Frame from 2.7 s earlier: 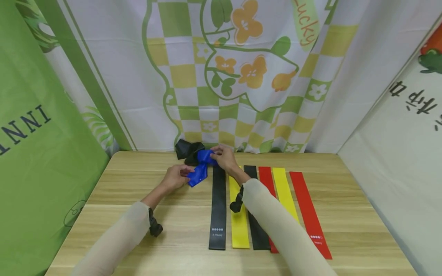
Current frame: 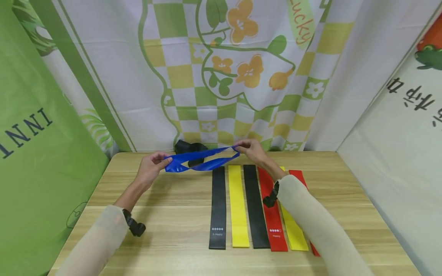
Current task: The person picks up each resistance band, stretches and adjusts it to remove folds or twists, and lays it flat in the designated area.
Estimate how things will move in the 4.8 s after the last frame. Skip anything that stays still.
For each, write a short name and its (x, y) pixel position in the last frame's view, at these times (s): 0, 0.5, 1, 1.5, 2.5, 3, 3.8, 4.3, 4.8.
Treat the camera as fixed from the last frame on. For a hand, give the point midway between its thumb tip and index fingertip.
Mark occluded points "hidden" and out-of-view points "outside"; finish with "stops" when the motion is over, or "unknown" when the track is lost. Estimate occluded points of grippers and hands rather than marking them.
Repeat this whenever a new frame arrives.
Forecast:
blue resistance band: (202, 155) (201, 155) (201, 153) (200, 169) (205, 151) (206, 166) (202, 161) (202, 162) (205, 161)
left hand: (176, 158) (176, 156) (174, 154) (173, 153) (184, 158) (182, 153) (168, 151) (167, 149) (172, 155)
right hand: (238, 147) (237, 146) (237, 146) (238, 147) (239, 150) (238, 151) (237, 150) (238, 153) (241, 156)

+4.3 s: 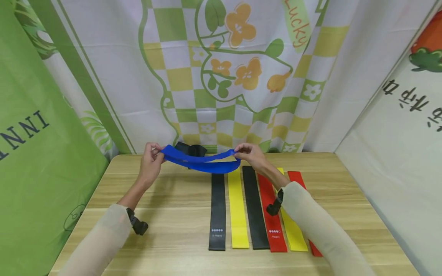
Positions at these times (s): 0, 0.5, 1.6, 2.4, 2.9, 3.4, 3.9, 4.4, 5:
blue resistance band: (201, 164) (204, 163) (206, 167) (205, 171) (205, 171) (206, 174) stops
left hand: (166, 151) (171, 156) (177, 160) (178, 162) (177, 162) (179, 164) (182, 167) stops
right hand: (237, 154) (240, 157) (242, 163) (246, 166) (243, 163) (235, 169) (234, 172) (238, 170) (243, 167)

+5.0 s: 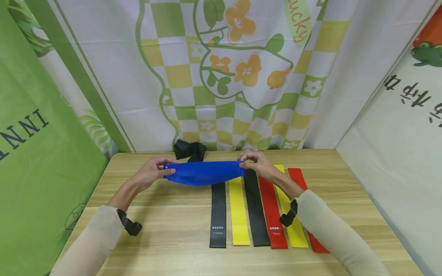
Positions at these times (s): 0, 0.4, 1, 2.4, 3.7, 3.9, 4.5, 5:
blue resistance band: (204, 172) (205, 171) (206, 176) (206, 184) (196, 197) (195, 198) (195, 202) (198, 204)
left hand: (180, 167) (180, 167) (180, 170) (175, 166) (184, 159) (188, 159) (202, 162) (204, 167)
right hand: (243, 165) (244, 163) (246, 166) (243, 196) (215, 228) (209, 231) (194, 235) (194, 235)

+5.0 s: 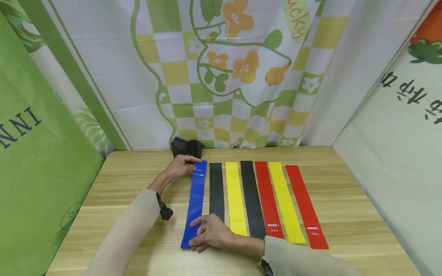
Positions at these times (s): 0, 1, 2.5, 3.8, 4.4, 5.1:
left hand: (202, 165) (202, 169) (178, 147) (185, 146) (184, 145) (178, 145)
right hand: (192, 233) (194, 234) (206, 162) (197, 156) (201, 154) (210, 148)

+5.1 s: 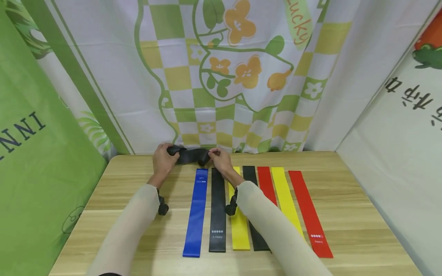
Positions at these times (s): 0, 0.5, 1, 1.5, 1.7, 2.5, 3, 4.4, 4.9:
black resistance band: (191, 156) (193, 155) (194, 155) (193, 154) (194, 154) (205, 159) (207, 159) (204, 156) (205, 155)
left hand: (180, 149) (175, 146) (173, 140) (174, 138) (178, 139) (188, 151) (192, 155) (195, 162) (193, 154)
right hand: (212, 153) (219, 150) (217, 147) (212, 149) (214, 150) (220, 145) (221, 144) stops

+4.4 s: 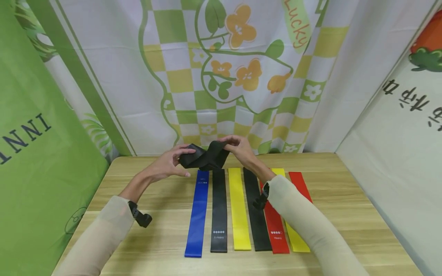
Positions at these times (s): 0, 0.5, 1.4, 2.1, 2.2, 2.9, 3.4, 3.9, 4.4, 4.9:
black resistance band: (205, 157) (207, 156) (205, 159) (203, 157) (202, 157) (196, 157) (195, 155) (195, 153) (193, 154) (189, 160)
left hand: (197, 162) (194, 155) (189, 140) (185, 129) (185, 127) (182, 124) (185, 121) (185, 116) (182, 115) (178, 122)
right hand: (223, 144) (225, 145) (220, 157) (217, 168) (216, 170) (215, 168) (213, 174) (213, 178) (213, 179) (205, 188)

